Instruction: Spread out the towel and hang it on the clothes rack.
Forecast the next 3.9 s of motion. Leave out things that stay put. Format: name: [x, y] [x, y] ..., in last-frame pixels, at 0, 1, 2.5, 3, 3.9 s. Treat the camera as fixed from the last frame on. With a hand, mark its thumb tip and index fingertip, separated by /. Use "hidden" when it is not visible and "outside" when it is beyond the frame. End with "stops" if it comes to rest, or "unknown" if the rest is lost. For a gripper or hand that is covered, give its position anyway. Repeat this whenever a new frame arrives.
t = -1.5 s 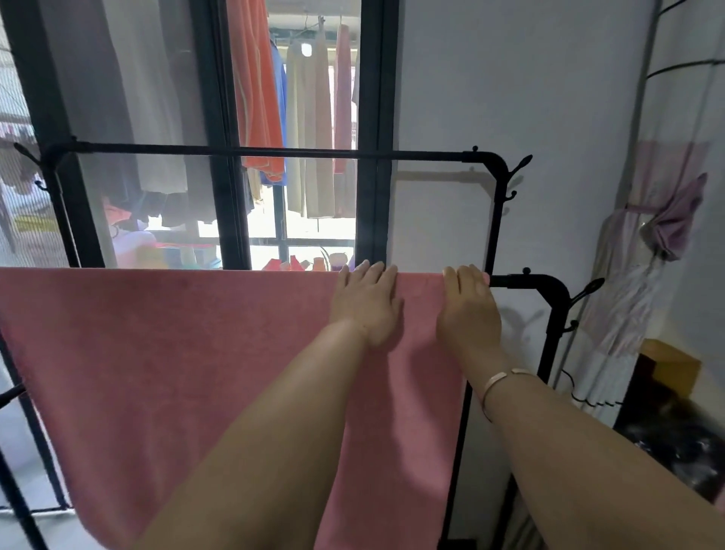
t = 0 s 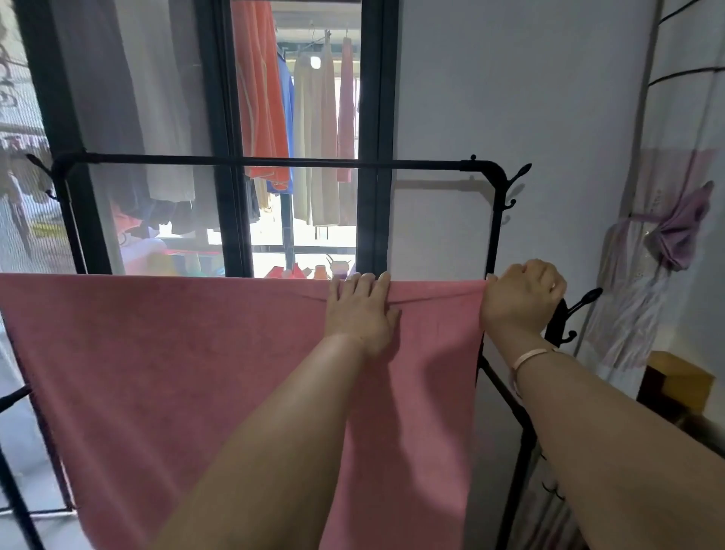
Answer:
left hand: [395, 300]/[384, 267] [405, 315]/[404, 314] [190, 290]/[196, 282] [49, 283]/[69, 284] [89, 286]/[95, 270]
right hand: [502, 278]/[513, 283] [468, 295]/[461, 280] [229, 293]/[232, 274] [183, 280]/[172, 282] [171, 292]/[186, 263]

